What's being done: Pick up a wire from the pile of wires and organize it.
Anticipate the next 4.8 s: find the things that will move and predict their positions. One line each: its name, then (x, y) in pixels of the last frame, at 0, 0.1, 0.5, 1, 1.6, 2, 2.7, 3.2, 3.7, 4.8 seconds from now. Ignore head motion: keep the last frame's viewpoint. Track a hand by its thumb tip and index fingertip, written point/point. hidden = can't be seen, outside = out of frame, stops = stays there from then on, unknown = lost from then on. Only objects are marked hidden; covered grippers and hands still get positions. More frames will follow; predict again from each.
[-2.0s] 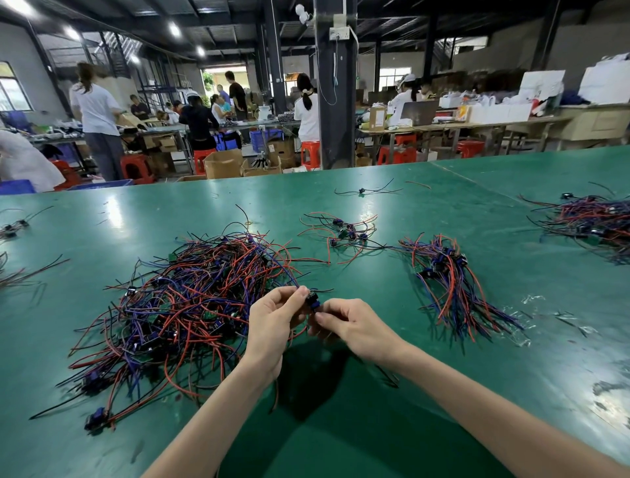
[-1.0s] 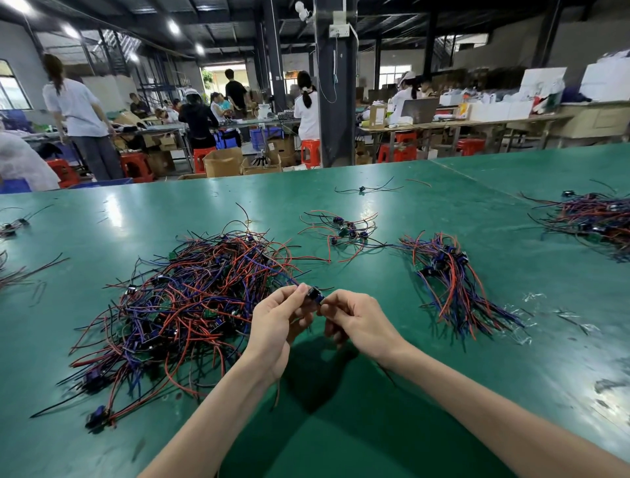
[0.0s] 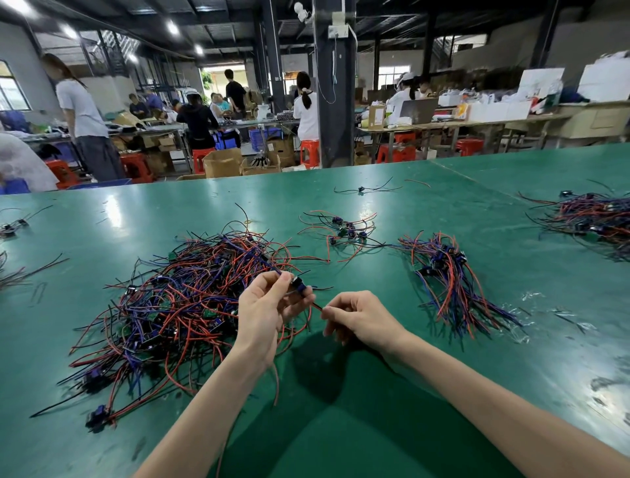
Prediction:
wire harness with black connector: (298, 287) (292, 284) (283, 284) (272, 280) (259, 277) (258, 281) (259, 279) (278, 287) (290, 294) (429, 273)
left hand: (287, 273)/(290, 278) (282, 273)/(286, 278) (271, 272)/(274, 278) (260, 268)/(261, 274) (246, 268)/(247, 274) (245, 272)/(245, 279) (250, 271)/(249, 277) (270, 277)/(271, 280) (285, 285)/(287, 289) (299, 291)/(309, 293)
right hand: (320, 311)/(324, 319) (320, 313)/(323, 320) (316, 326)/(306, 324) (319, 341)/(299, 333) (323, 337)/(306, 338) (325, 331)/(312, 337) (335, 337)/(322, 341) (332, 319)/(325, 345) (327, 323)/(316, 347) (432, 272)/(435, 278)

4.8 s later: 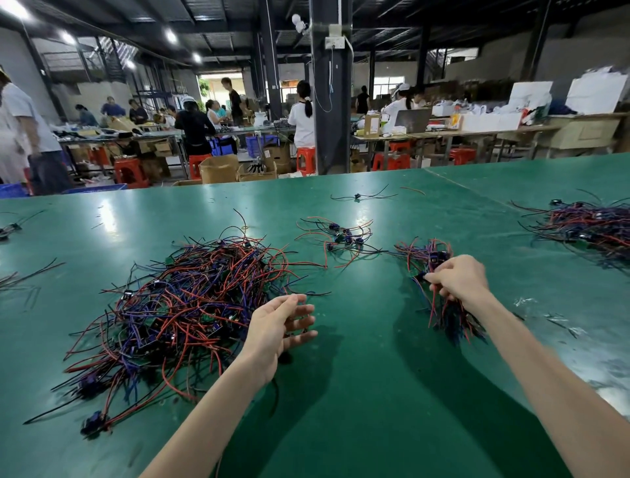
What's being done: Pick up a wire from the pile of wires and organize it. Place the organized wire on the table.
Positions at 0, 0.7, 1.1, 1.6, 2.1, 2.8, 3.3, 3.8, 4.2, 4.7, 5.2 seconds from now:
loose red wire: hidden hidden hidden hidden hidden hidden (202, 265) (260, 284) (312, 326) (349, 261) hidden
left hand: (298, 296)/(308, 298) (238, 300)/(237, 282) (206, 299)/(207, 300) (235, 275)/(236, 269) (220, 292)/(213, 278) (196, 314)/(210, 292) (216, 258)/(215, 249) (261, 279)/(261, 271) (309, 300)/(308, 296) (271, 286)/(274, 275) (278, 260)/(275, 276)
right hand: (429, 279)/(431, 285) (398, 288)/(393, 283) (384, 315)/(370, 307) (381, 310)/(368, 306) (369, 305)/(359, 306) (367, 306)/(358, 305) (365, 303)/(358, 303) (364, 306)/(358, 306) (305, 328)/(309, 331) (346, 277)/(350, 273) (356, 290)/(347, 287)

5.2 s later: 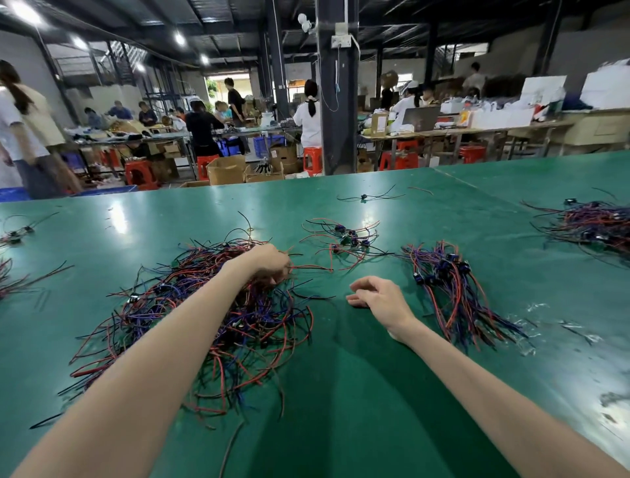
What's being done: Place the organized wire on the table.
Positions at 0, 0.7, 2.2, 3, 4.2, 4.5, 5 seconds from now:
wire harness with black connector: hidden (280, 262) (345, 309) (348, 314) (351, 334) stops
left hand: (282, 263)/(279, 279) (281, 266)/(273, 268) (343, 298)/(355, 302) (348, 304)/(354, 306) (363, 319)/(362, 322) (361, 322)/(358, 325) (362, 325)/(361, 329)
right hand: (361, 294)/(353, 290) (363, 296)/(351, 293) (342, 295)/(341, 300) (343, 295)/(342, 299) (364, 272)/(361, 279) (374, 270)/(375, 274) (380, 274)/(375, 269)

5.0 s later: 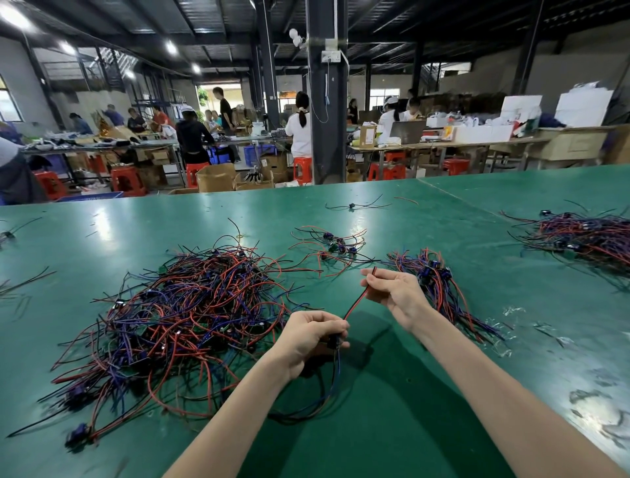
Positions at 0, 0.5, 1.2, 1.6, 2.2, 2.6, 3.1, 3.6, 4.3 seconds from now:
wire harness with black connector: (335, 341) (340, 348) (342, 349) (343, 353) (349, 364) (349, 365) (351, 353) stops
left hand: (347, 329)/(346, 332) (353, 335)/(349, 338) (354, 337)/(350, 340) (354, 343)/(360, 331) (366, 357)/(381, 352) (368, 356)/(379, 349) (360, 340)/(372, 326) (362, 339)/(375, 331) (364, 341)/(377, 335)
right hand: (365, 280)/(360, 275) (362, 274)/(367, 274) (364, 284)/(363, 284) (363, 288)/(358, 284) (337, 305)/(332, 299) (340, 305)/(336, 300) (366, 274)/(364, 275) (362, 279)/(361, 279) (369, 272)/(368, 277)

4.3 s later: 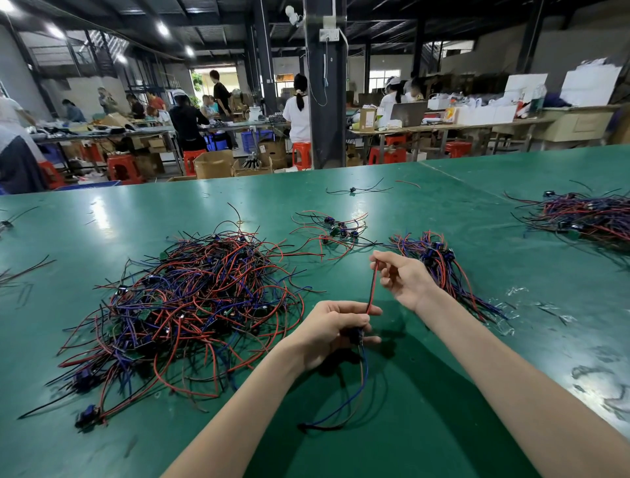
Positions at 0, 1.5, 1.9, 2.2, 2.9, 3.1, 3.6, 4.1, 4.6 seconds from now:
wire harness with black connector: (356, 336) (310, 287) (322, 287) (322, 288) (297, 264) (297, 265) (293, 265) (295, 260) (288, 261)
left hand: (367, 322)/(381, 317) (312, 268)/(317, 260) (321, 274)/(332, 268) (321, 273)/(327, 267) (292, 253)/(296, 247) (292, 256)/(297, 250) (305, 273)/(301, 260) (306, 269)/(299, 260) (302, 267)/(296, 259)
right hand: (372, 254)/(371, 259) (314, 300)/(318, 302) (319, 294)/(325, 295) (320, 292)/(322, 292) (312, 312)/(316, 316) (312, 316)/(315, 319) (312, 320)/(320, 323) (315, 321)/(321, 321) (315, 315)/(321, 316)

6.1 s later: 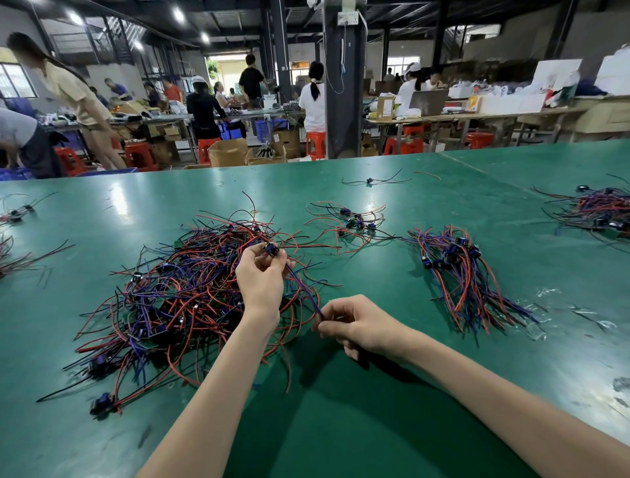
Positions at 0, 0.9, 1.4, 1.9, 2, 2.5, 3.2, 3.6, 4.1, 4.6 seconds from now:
wire harness with black connector: (273, 250) (279, 263) (298, 264) (294, 261) (296, 261) (295, 259) (288, 260) (297, 257) (285, 250) (297, 249)
left hand: (280, 252)/(275, 247) (287, 266)/(279, 261) (305, 268)/(298, 263) (301, 266)/(294, 260) (304, 265)/(297, 259) (304, 261)/(296, 256) (295, 261)/(288, 256) (305, 262)/(300, 255) (299, 253)/(289, 250) (311, 254)/(304, 249)
right hand: (317, 326)/(316, 329) (316, 327)/(312, 333) (345, 306)/(319, 311) (344, 302)/(323, 305) (343, 304)/(325, 308) (345, 298)/(324, 303) (326, 310)/(326, 296) (325, 310)/(333, 307) (348, 322)/(349, 308) (366, 314)/(357, 300)

